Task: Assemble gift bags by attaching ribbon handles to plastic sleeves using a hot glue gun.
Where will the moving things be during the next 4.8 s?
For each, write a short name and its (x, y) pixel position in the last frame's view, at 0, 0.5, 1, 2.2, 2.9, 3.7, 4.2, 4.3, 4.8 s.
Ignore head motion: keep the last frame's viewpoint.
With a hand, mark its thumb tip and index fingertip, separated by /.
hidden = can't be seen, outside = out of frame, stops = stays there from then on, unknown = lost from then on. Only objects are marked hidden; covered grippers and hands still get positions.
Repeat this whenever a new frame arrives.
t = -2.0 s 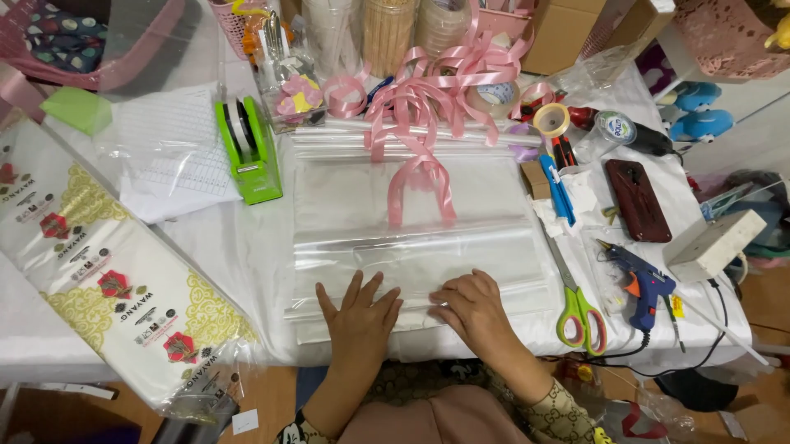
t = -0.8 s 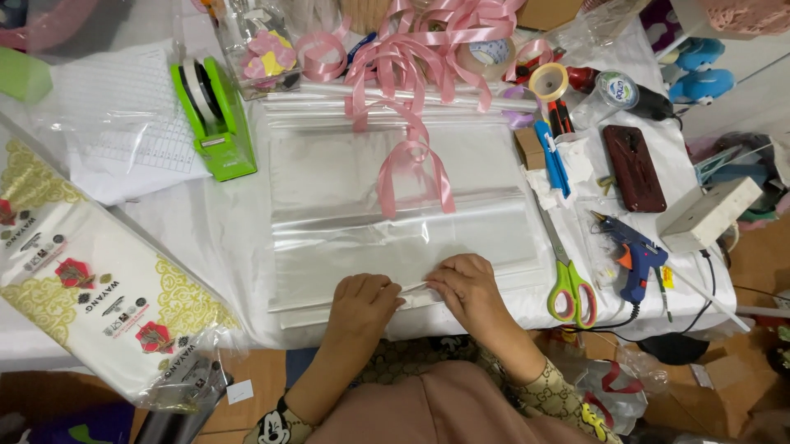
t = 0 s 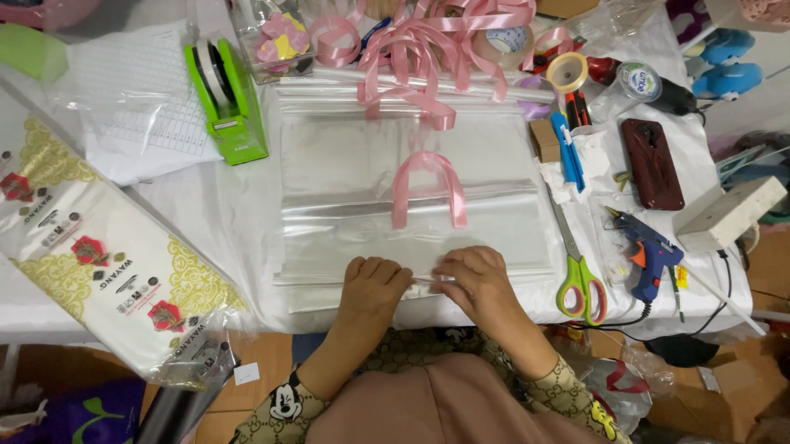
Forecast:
clear plastic sleeve with pink ribbon handle: (417, 238) (413, 240) (414, 245) (419, 259) (421, 264) (443, 247) (494, 113) (482, 108) (446, 124)
left hand: (413, 279)/(408, 277) (413, 283)/(407, 273) (406, 277)/(397, 280) (413, 279)/(409, 273) (418, 267)/(418, 258) (442, 254)/(436, 249) (444, 162)/(433, 162) (439, 161)/(429, 159) (423, 162)/(416, 156)
right hand: (436, 280)/(435, 269) (434, 274)/(427, 267) (440, 275)/(432, 267) (438, 275)/(436, 270) (441, 274)/(440, 269) (466, 241)/(465, 237) unknown

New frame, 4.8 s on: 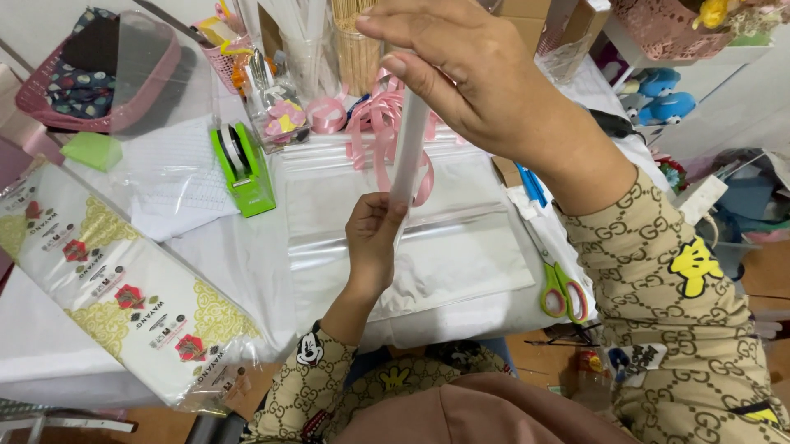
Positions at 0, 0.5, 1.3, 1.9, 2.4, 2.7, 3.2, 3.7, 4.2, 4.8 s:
clear plastic sleeve with pink ribbon handle: (405, 170) (305, 176) (260, 210) (289, 226) (279, 239) (277, 244) (282, 238) (264, 251) (280, 243) (264, 268)
left hand: (402, 204)/(396, 201) (334, 201)/(334, 204) (309, 232)/(316, 224) (351, 234)/(367, 243) (337, 236)/(361, 255) (339, 235)/(358, 260) (351, 239)/(364, 262) (342, 241)/(351, 266) (354, 237)/(364, 269) (374, 281)/(363, 259)
right hand: (391, 63)/(364, 23) (440, 165)/(431, 135) (415, 267)/(407, 260) (421, 271)/(418, 265) (426, 264)/(414, 263) (425, 265)/(416, 256) (427, 268)/(418, 258) (447, 271)/(432, 247) (442, 280)/(429, 253) (420, 278)/(417, 267)

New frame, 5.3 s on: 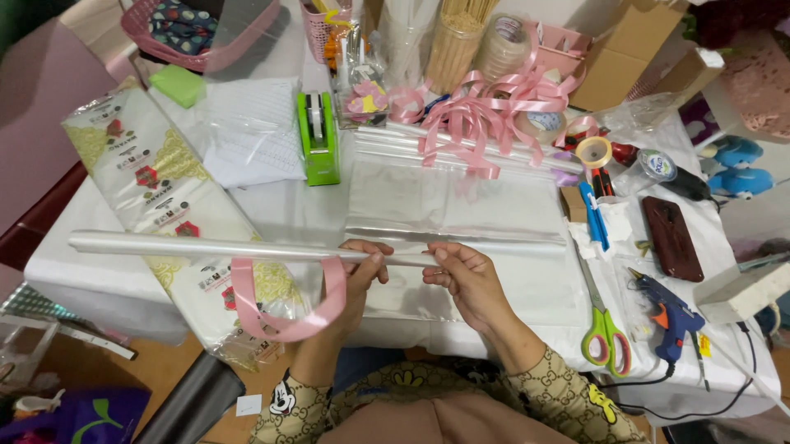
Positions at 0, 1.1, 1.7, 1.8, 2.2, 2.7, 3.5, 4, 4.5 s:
clear plastic sleeve with pink ribbon handle: (281, 250) (202, 290) (205, 284) (204, 285) (205, 285) (194, 290) (328, 252) (339, 249) (343, 250)
left hand: (378, 253)/(375, 252) (296, 268)/(304, 274) (301, 263)/(308, 271) (301, 263)/(307, 272) (302, 259)/(308, 262) (286, 256)/(289, 256) (400, 260)/(408, 264) (405, 263)/(412, 267) (405, 270)/(405, 273)
right hand: (439, 254)/(431, 246) (320, 131)/(337, 135) (329, 134)/(348, 141) (331, 139)/(346, 146) (337, 149)/(347, 155) (345, 195)/(344, 171) (492, 271)/(453, 269) (481, 276)/(441, 281) (475, 279)/(440, 282)

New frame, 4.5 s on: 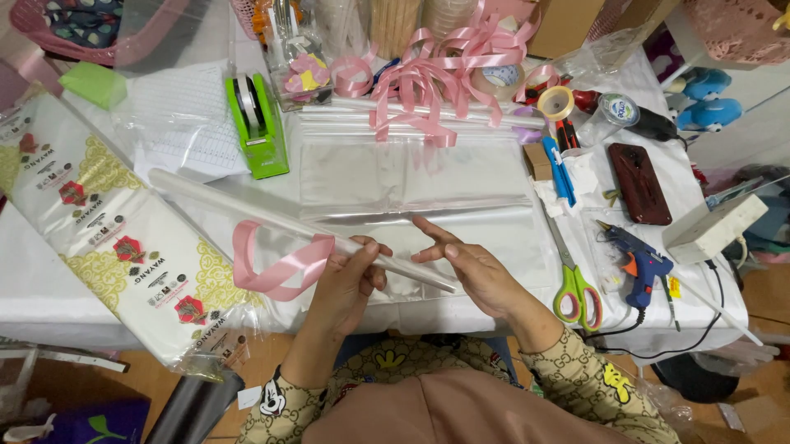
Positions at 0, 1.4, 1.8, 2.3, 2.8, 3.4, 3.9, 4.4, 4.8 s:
clear plastic sleeve with pink ribbon handle: (302, 231) (383, 228) (421, 243) (446, 251) (447, 260) (435, 254) (399, 254) (397, 250) (387, 252)
left hand: (373, 243)/(375, 246) (302, 207)/(276, 169) (326, 235)/(309, 221) (351, 243)/(346, 252) (357, 252)/(351, 253) (341, 260)/(343, 264) (348, 253)/(348, 256) (350, 249)/(351, 250) (351, 248)/(352, 250)
right hand: (446, 243)/(410, 251) (487, 278)/(493, 293) (519, 261)/(514, 235) (388, 264)/(380, 247) (388, 263)/(388, 257) (364, 232)/(362, 221) (276, 117)/(299, 123) (274, 109)/(305, 111) (280, 133)/(309, 135)

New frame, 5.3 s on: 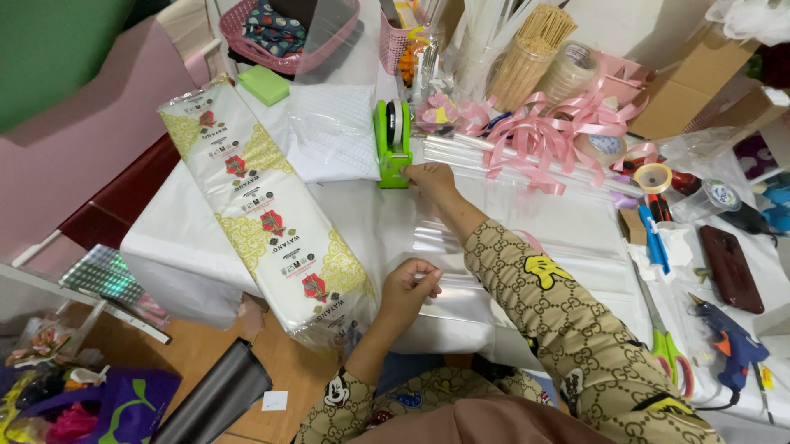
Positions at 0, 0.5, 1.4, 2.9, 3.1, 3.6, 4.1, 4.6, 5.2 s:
clear plastic sleeve with pink ribbon handle: (475, 281) (516, 292) (513, 304) (531, 314) (547, 316) (601, 322) (581, 315) (554, 295) (532, 150)
left hand: (440, 272)/(437, 275) (433, 281)/(433, 283) (423, 277)/(424, 283) (428, 278)/(429, 284) (441, 282)/(443, 286) (509, 318)/(507, 321) (454, 290)/(453, 296) (421, 254)/(416, 231) (431, 241)/(428, 225)
right hand: (399, 171)/(407, 177) (468, 280)/(460, 254) (481, 270)/(460, 285) (469, 305)/(464, 293) (478, 302)/(473, 289) (517, 328)/(521, 302) (626, 343)/(646, 291) (640, 338)/(635, 303) (594, 180)/(591, 164)

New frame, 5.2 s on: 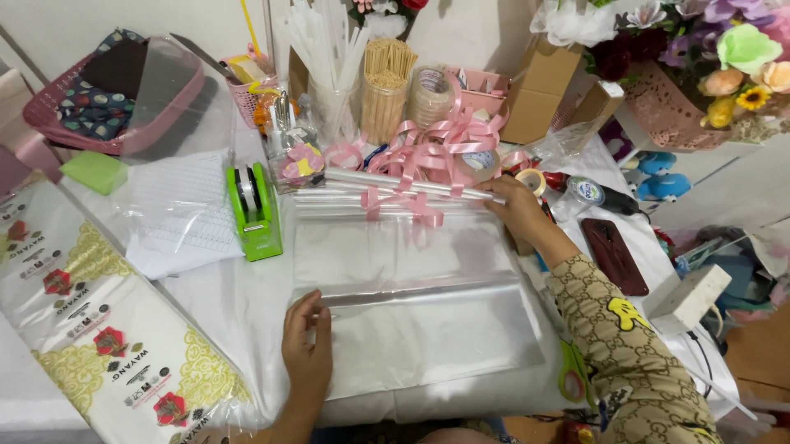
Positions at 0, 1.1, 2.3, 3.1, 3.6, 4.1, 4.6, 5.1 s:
clear plastic sleeve with pink ribbon handle: (417, 186) (388, 188) (382, 188) (381, 195) (395, 200) stops
left hand: (323, 313)/(319, 294) (325, 312)/(330, 301) (324, 318)/(331, 306) (326, 315)/(333, 306) (390, 389)/(384, 371) (373, 398)/(391, 378) (372, 409)/(390, 393) (381, 404)/(378, 381)
right hand: (483, 202)/(477, 188) (448, 190)/(438, 176) (444, 193)/(440, 181) (460, 217)/(453, 195) (469, 414)/(460, 374) (473, 377)/(456, 364) (476, 397)/(457, 384) (477, 372)/(467, 352)

